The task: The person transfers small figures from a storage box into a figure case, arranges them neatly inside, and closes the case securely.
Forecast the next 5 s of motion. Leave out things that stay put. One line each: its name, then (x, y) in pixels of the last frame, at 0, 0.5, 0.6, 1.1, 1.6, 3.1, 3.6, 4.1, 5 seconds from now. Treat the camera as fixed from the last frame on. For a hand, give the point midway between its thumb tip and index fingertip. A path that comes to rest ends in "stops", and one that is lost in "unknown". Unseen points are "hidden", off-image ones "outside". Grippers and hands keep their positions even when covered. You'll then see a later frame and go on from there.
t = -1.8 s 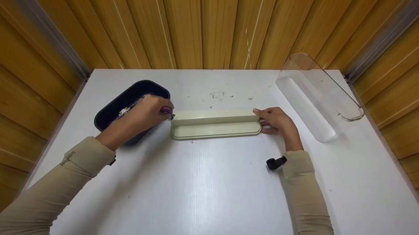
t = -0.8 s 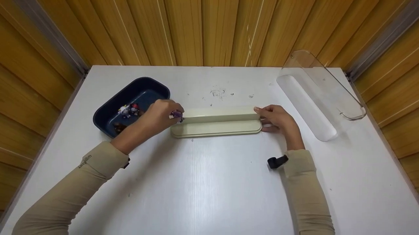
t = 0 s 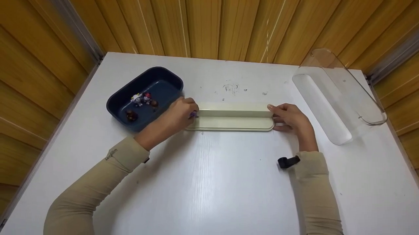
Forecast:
left hand: (197, 117) (197, 119) (197, 120) (199, 119) (198, 117) (198, 113) (157, 99) (140, 92) (139, 98)

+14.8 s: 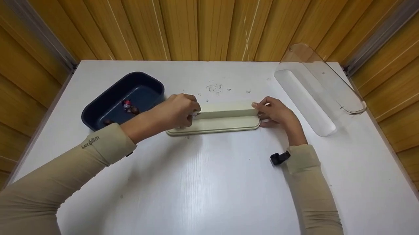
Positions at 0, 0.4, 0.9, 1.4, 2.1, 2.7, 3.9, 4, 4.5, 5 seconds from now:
white and blue figure: (194, 113) (195, 115) (196, 115) (199, 116) (201, 122) stops
left hand: (196, 117) (198, 118) (197, 118) (202, 119) (202, 125) (204, 126) (202, 125) stops

